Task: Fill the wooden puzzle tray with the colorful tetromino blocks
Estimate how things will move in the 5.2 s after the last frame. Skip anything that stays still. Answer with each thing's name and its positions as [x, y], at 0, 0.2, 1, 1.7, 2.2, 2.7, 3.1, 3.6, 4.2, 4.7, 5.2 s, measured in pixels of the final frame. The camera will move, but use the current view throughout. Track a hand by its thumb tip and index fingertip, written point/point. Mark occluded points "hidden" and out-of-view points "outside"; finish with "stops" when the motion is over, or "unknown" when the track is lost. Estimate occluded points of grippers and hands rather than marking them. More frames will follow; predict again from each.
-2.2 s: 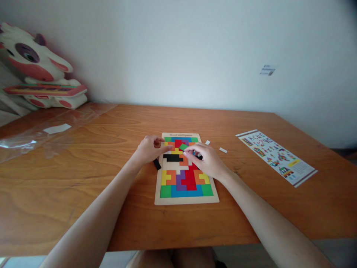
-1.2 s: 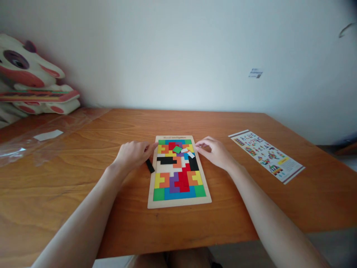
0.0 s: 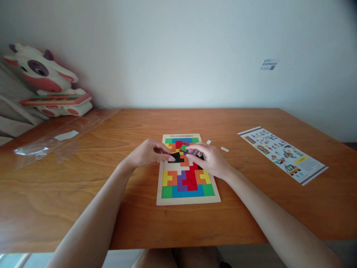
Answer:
black straight block: [173, 156] [176, 159] [173, 169] [174, 166] [174, 167] [176, 161] [179, 165] [179, 166] [183, 163] [180, 151] [181, 149]
red zigzag block: [194, 167] [194, 167] [194, 167] [194, 167] [194, 167] [194, 167] [193, 166] [194, 166] [202, 149] [204, 143] [203, 143]
left hand: [173, 160]/[172, 158] [174, 162]/[174, 162] [173, 167]/[172, 168] [174, 167]/[172, 168] [173, 167]/[172, 168] [175, 162]/[175, 163] [179, 164]/[176, 166] [180, 166]/[175, 169] [183, 162]/[181, 165] [181, 154]/[178, 153] [181, 152]/[179, 148]
right hand: [189, 155]/[186, 151] [180, 164]/[176, 157] [184, 161]/[183, 161] [185, 165]/[184, 160] [194, 159]/[190, 160] [199, 148]/[196, 148] [191, 173]/[194, 161] [190, 173]/[195, 163] [200, 144]/[202, 144] [204, 141]/[206, 140] [204, 143]/[204, 141]

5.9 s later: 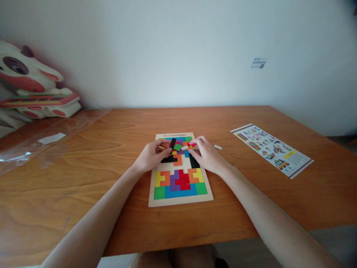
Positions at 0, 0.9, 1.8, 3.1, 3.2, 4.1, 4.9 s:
black straight block: [172, 144] [166, 161] [171, 168] [189, 166] [188, 167] [185, 167] [185, 167]
red zigzag block: [193, 145] [202, 143] [203, 141] [198, 141] [198, 141] [199, 133] [191, 146]
left hand: [173, 150]/[172, 144] [164, 160]/[163, 161] [169, 167]/[167, 168] [180, 167]/[187, 166] [177, 169]/[188, 167] [175, 156]/[182, 150] [175, 155]/[181, 152]
right hand: [191, 150]/[190, 146] [204, 143]/[202, 143] [201, 141]/[198, 142] [197, 143]/[194, 143] [196, 143]/[193, 142] [201, 134]/[204, 132] [193, 145]/[196, 144]

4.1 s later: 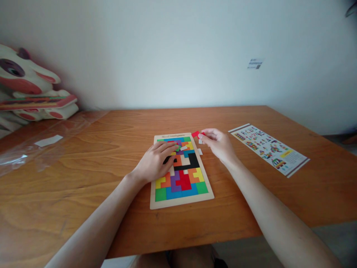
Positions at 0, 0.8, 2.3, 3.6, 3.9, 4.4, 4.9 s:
red zigzag block: [197, 134] [189, 146] [190, 147] [190, 146] [197, 145] [198, 144] [200, 141]
green square block: [177, 148] [176, 149] [164, 142] [159, 141] stops
left hand: [173, 157]/[180, 151] [173, 156]/[179, 153] [165, 146]/[162, 143] [158, 142]/[158, 139] stops
right hand: [199, 135]/[201, 133] [191, 146]/[194, 144] [174, 167]/[160, 161] [193, 149]/[191, 145] [194, 150]/[193, 144] [198, 147]/[197, 142] [201, 141]/[200, 139]

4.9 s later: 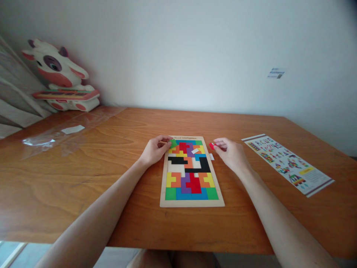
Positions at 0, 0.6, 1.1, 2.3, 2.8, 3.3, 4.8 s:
black straight block: [179, 162] [179, 162] [179, 162] [179, 162] [179, 162] [179, 162] [188, 152]
red zigzag block: [213, 146] [182, 156] [179, 169] stops
green square block: [173, 142] [173, 143] [174, 144] [179, 152] [179, 151] [179, 151] [174, 142]
orange T-shaped block: [190, 162] [190, 162] [190, 162] [190, 162] [185, 162] [181, 160] [175, 148]
left hand: [173, 143]/[172, 140] [173, 144]/[173, 141] [173, 144]/[173, 142] [179, 156]/[183, 152] [178, 155]/[182, 150] [182, 164]/[185, 157] [170, 148]/[176, 147]
right hand: [214, 146]/[213, 143] [187, 159]/[183, 156] [182, 170]/[182, 172] [202, 152]/[196, 154] [193, 158]/[190, 155] [194, 157]/[192, 156] [195, 152]/[193, 154]

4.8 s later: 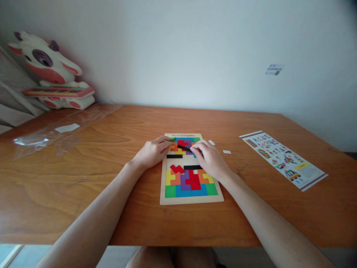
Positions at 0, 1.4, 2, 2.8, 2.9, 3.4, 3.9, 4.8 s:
black straight block: [186, 149] [194, 143] stops
black straight block: [175, 156] [178, 162] [182, 145] [178, 147] [179, 147] [179, 148] [189, 151] [197, 150]
green square block: [172, 140] [173, 140] [177, 137] [172, 136] [173, 136] [173, 137] [179, 139] [180, 142]
orange T-shaped block: [173, 145] hidden hidden hidden hidden hidden [182, 145] [181, 152]
left hand: [168, 146]/[174, 144] [168, 146]/[175, 144] [179, 147]/[180, 144] [176, 142]/[175, 141] [176, 142]/[175, 141] [176, 142]/[175, 142] [181, 148]/[180, 145] [182, 150]/[181, 150]
right hand: [193, 149]/[191, 151] [184, 163]/[180, 157] [188, 150]/[188, 149] [179, 171]/[171, 169] [179, 169]/[173, 167] [180, 168]/[176, 167] [187, 153]/[187, 152] [187, 152]/[184, 148]

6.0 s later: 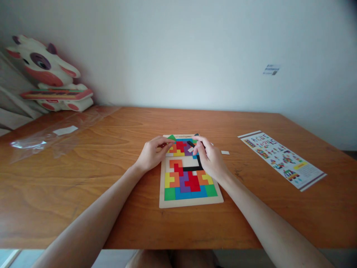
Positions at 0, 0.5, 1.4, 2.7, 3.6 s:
black straight block: [197, 138] [185, 149] [177, 142] stops
green square block: [172, 138] [177, 146] [171, 141] stops
left hand: [172, 145]/[175, 143] [178, 152]/[179, 147] [174, 143]/[173, 144] stops
right hand: [197, 143]/[192, 139] [186, 151]/[184, 149] [195, 152]/[192, 147] [170, 171]/[164, 172] [169, 175]/[168, 175]

